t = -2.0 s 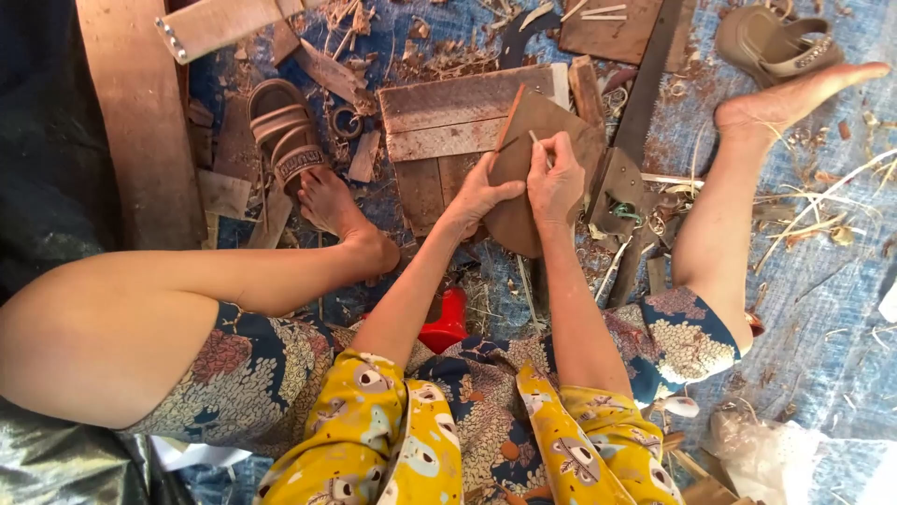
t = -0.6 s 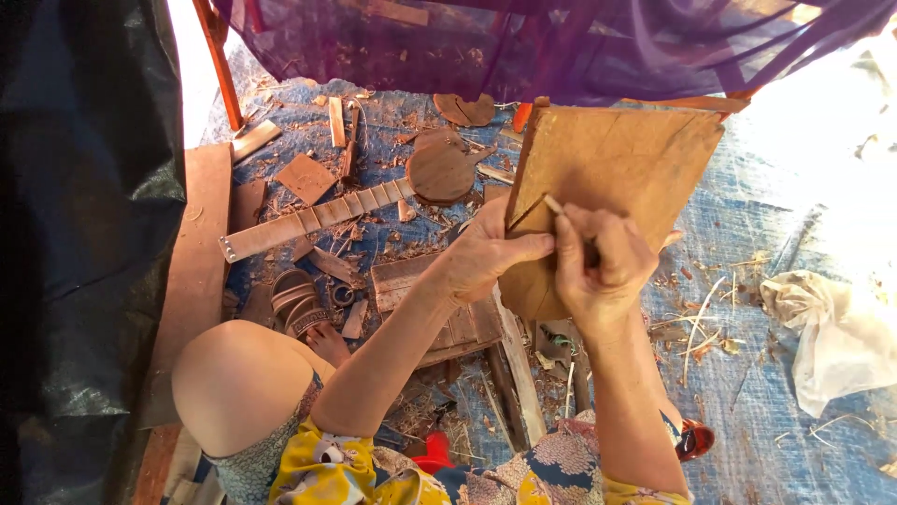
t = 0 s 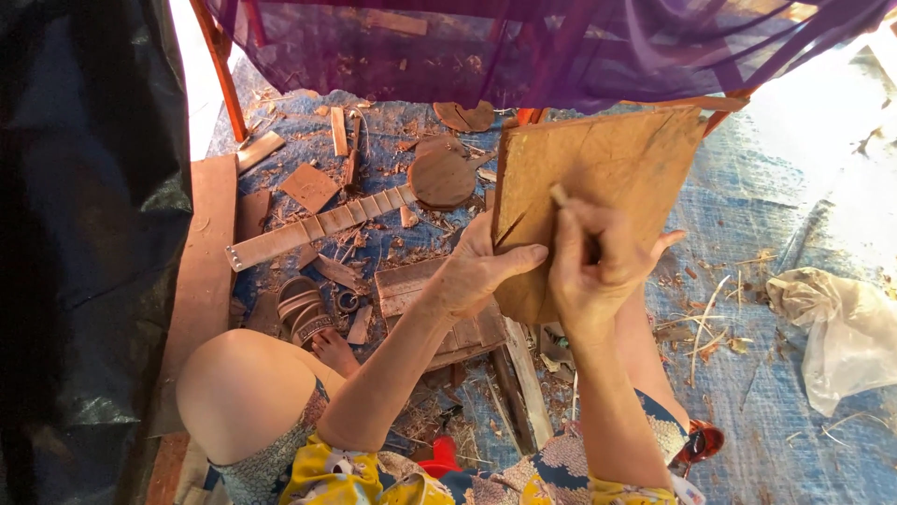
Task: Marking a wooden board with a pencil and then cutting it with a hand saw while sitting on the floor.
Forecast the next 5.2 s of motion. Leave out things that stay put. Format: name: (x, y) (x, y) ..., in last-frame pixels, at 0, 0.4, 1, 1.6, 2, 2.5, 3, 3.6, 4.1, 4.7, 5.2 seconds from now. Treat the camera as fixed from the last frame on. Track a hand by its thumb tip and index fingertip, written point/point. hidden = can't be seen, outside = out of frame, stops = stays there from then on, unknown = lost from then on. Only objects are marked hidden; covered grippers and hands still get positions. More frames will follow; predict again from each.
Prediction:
wooden board with one rounded end: (589, 194) (577, 195) (566, 200) (553, 198) (529, 192) (576, 226) (582, 216) (576, 237) (573, 230) (569, 235) (566, 246)
thin pale wooden pencil: (566, 205) (547, 218) (583, 202) (542, 208) (668, 216) (693, 214) (539, 256) (537, 265) (532, 258) (526, 261) (659, 216)
left hand: (547, 258)/(550, 220) (535, 262)/(536, 237) (541, 272)/(538, 248) (525, 271)/(516, 237) (502, 260)/(485, 226) (477, 264)/(503, 191) (498, 241)/(515, 207) (500, 267)/(518, 233) (491, 263)/(513, 232) (493, 272)/(508, 235) (494, 277)/(502, 232)
right hand: (566, 209)/(564, 213) (542, 223)/(546, 227) (577, 204)/(580, 205) (542, 209)/(548, 218) (677, 223)/(663, 227) (694, 213)/(698, 217) (537, 255)/(543, 253) (539, 253)/(540, 273) (526, 250)/(542, 275) (526, 254)/(533, 276) (657, 211)/(667, 229)

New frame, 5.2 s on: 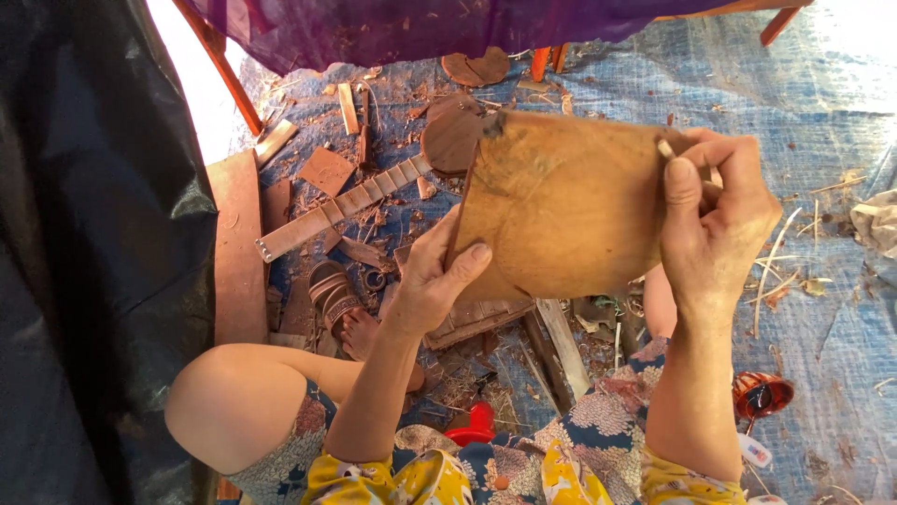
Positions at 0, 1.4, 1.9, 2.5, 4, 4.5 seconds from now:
wooden board with one rounded end: (563, 208) (570, 223) (564, 212) (562, 211) (548, 217) (541, 218)
thin pale wooden pencil: (671, 157) (555, 215) (539, 216) (541, 211) (580, 156) (563, 167)
left hand: (486, 252)/(493, 201) (511, 277)/(505, 204) (503, 279)/(491, 209) (501, 278)/(485, 217) (504, 285)/(490, 239) (498, 284)/(487, 244)
right hand: (669, 152)/(683, 171) (554, 206)/(570, 224) (535, 210)/(552, 229) (532, 203)/(552, 222) (577, 149)/(593, 186) (561, 159)/(567, 187)

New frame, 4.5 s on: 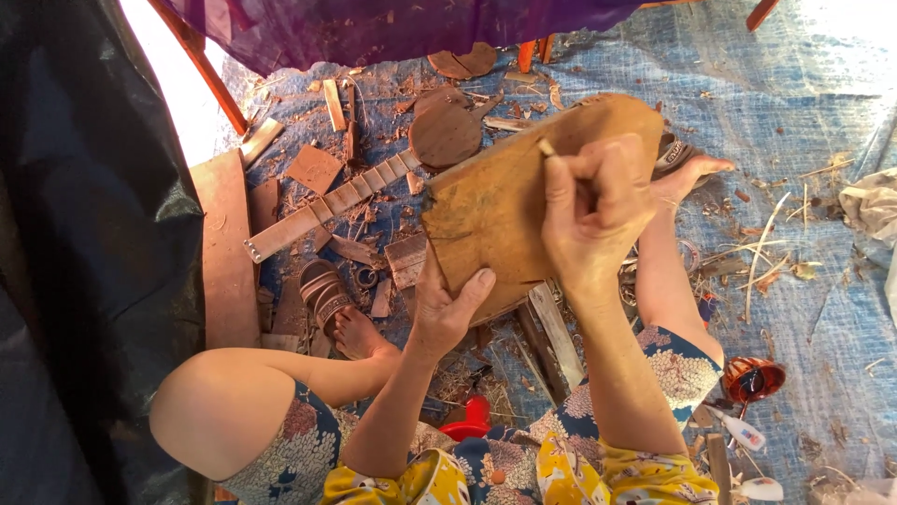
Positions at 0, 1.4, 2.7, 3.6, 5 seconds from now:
wooden board with one rounded end: (533, 208) (541, 173) (510, 164) (512, 214) (528, 192)
thin pale wooden pencil: (552, 156) (686, 193) (627, 227) (691, 182) (524, 204)
left hand: (491, 276)/(479, 236) (389, 220)/(428, 179) (458, 235)/(471, 203) (430, 230)/(447, 211) (477, 228)/(477, 188)
right hand: (550, 147)/(557, 175) (650, 179)/(682, 156) (601, 203)/(597, 194) (725, 152)/(677, 170) (508, 197)/(514, 197)

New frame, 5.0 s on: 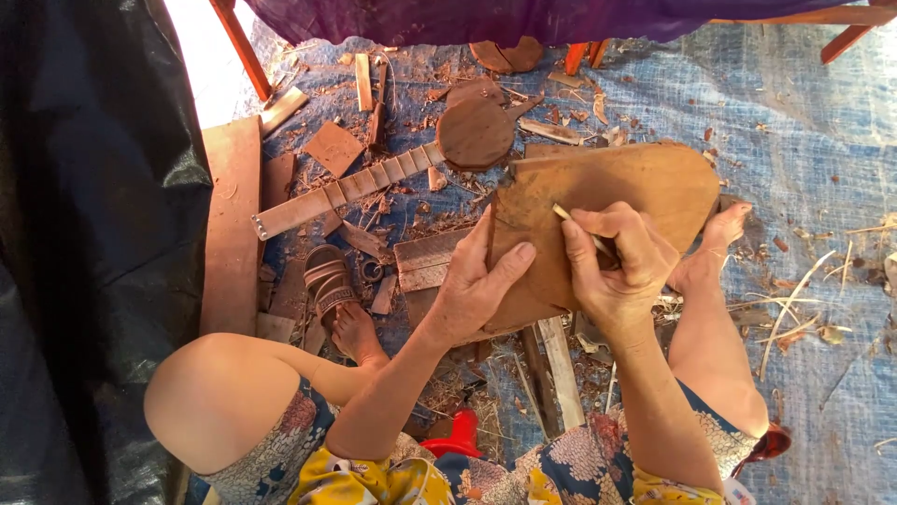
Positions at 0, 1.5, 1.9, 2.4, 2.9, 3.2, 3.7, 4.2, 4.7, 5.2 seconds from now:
wooden board with one rounded end: (591, 217) (569, 226) (568, 224) (566, 229) (566, 238) (560, 231) (554, 233) (562, 231) (558, 226) (557, 224)
thin pale wooden pencil: (582, 229) (558, 218) (574, 213) (593, 201) (621, 176) (614, 179) (637, 181) (618, 190) (589, 208) (551, 220)
left hand: (529, 247)/(535, 203) (509, 261)/(508, 216) (510, 266)/(506, 219) (519, 275)/(515, 231) (518, 278)/(515, 242) (517, 278)/(515, 243) (490, 249)/(483, 209) (508, 265)/(500, 220) stops
right hand: (565, 218)/(572, 218) (551, 210)/(554, 228) (564, 202)/(566, 218) (592, 195)/(594, 212) (620, 178)/(619, 191) (614, 178)/(612, 191) (639, 181)/(642, 182) (618, 174)/(617, 181) (578, 189)/(583, 198) (542, 213)/(547, 220)

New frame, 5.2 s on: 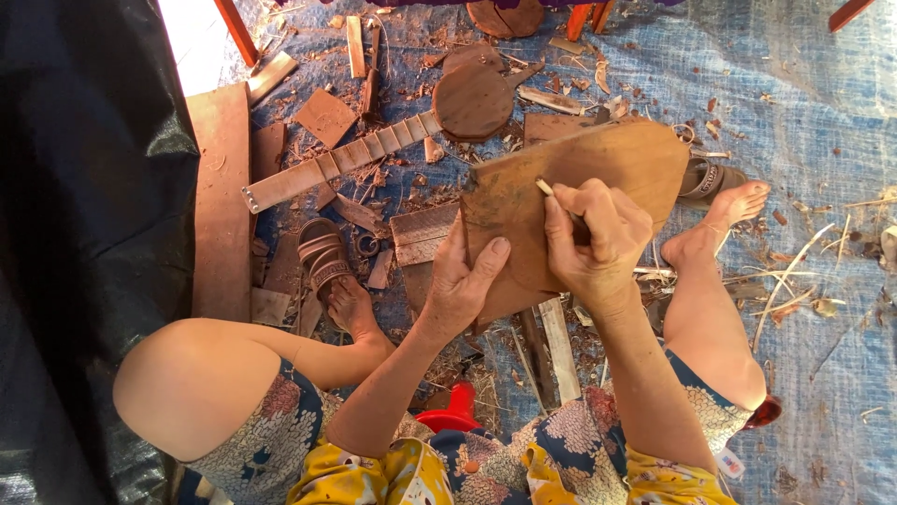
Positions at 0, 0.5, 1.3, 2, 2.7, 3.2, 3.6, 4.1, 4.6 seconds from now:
wooden board with one rounded end: (563, 203) (562, 213) (548, 211) (545, 213) (549, 209) (545, 212) (567, 250) (638, 196) (651, 232)
thin pale wooden pencil: (558, 199) (548, 212) (543, 203) (531, 207) (521, 216) (533, 197) (669, 177) (723, 232) (765, 287)
left hand: (505, 246)/(499, 200) (504, 247)/(500, 200) (501, 246)/(497, 199) (498, 241)/(496, 196) (493, 242)/(492, 202) (496, 241)/(490, 199) (505, 252)/(515, 204) (604, 301)/(578, 221) (572, 290)/(573, 266)
right hand: (549, 191)/(554, 199) (540, 204)/(545, 219) (536, 198)/(546, 217) (531, 196)/(536, 225) (514, 211)/(523, 228) (530, 191)/(533, 211) (654, 189)/(662, 178) (717, 229)/(715, 233) (772, 288)/(758, 286)

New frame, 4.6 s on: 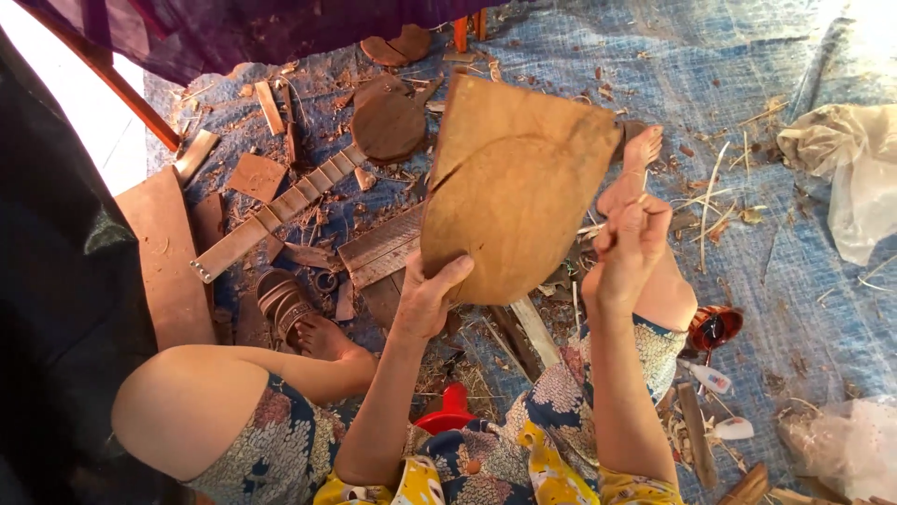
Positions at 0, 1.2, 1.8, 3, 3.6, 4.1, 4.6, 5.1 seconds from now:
wooden board with one rounded end: (516, 189) (421, 262) (428, 258) stops
thin pale wooden pencil: (641, 206) (535, 242) (505, 246) (497, 256) (501, 256) (498, 259) (494, 262) (490, 259)
left hand: (474, 262)/(468, 241) (390, 263)/(380, 262) (459, 260)/(457, 243) (476, 258)/(480, 279) (481, 264)/(484, 276) (484, 278)/(492, 273) (477, 276)/(484, 273) (479, 270)/(486, 277)
right hand: (645, 204)/(636, 207) (535, 236)/(531, 226) (509, 242)/(508, 236) (505, 248)/(507, 249) (508, 248)/(507, 247) (500, 253)/(495, 244) (493, 257)/(490, 249) (487, 253)/(487, 249)

